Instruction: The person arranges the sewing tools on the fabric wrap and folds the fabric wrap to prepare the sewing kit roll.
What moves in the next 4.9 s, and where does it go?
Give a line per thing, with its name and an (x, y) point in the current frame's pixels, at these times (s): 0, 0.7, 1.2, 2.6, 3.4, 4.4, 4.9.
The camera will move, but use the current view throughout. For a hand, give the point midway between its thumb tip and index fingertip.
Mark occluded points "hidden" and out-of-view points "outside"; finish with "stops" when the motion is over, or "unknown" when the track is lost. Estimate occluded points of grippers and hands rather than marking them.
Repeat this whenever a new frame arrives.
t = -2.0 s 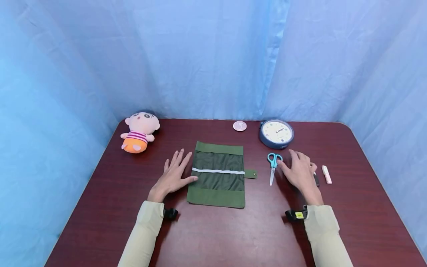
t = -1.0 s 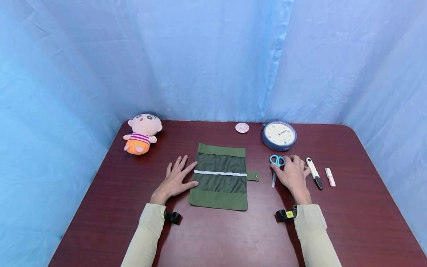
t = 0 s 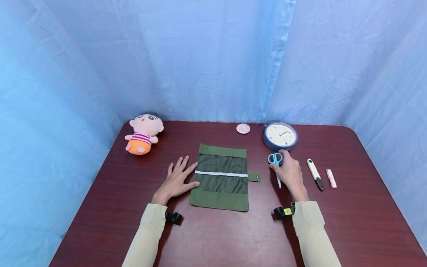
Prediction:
scissors with turquoise handles: (276, 165) (271, 161) (256, 156) (223, 149) (216, 151) (213, 159) (212, 164)
right hand: (278, 157) (274, 152) (260, 147) (228, 142) (221, 144) (218, 152) (218, 156)

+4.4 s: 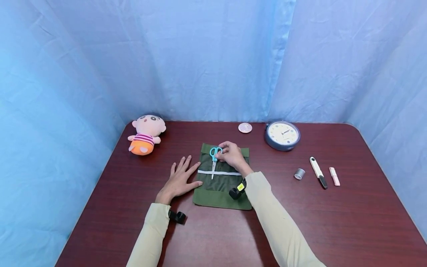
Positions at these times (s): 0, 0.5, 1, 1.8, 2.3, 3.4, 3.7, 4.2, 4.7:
scissors with turquoise handles: (215, 159) (215, 163) (214, 166) (213, 169) stops
right hand: (220, 151) (220, 155) (220, 159) (219, 162) stops

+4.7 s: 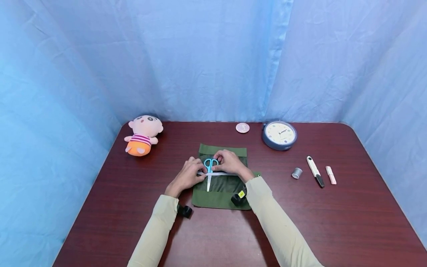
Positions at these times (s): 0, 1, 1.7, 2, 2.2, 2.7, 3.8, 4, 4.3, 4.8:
right hand: (216, 163) (216, 165) (216, 162) (222, 158) (229, 156) (252, 153) (297, 159) (298, 162) (299, 166) (297, 171)

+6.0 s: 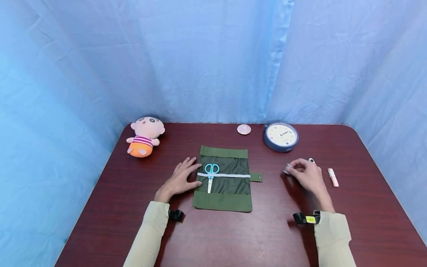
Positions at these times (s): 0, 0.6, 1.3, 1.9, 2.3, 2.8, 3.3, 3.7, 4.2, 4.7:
spool of gray thread: (288, 169) (271, 164) (252, 164) (238, 164) (231, 166) (227, 167) (225, 170) stops
left hand: (205, 173) (212, 170) (222, 172) stops
right hand: (291, 166) (274, 163) (255, 163) (242, 162) (235, 164) (232, 166) (229, 171) (229, 171) (228, 168) (228, 167)

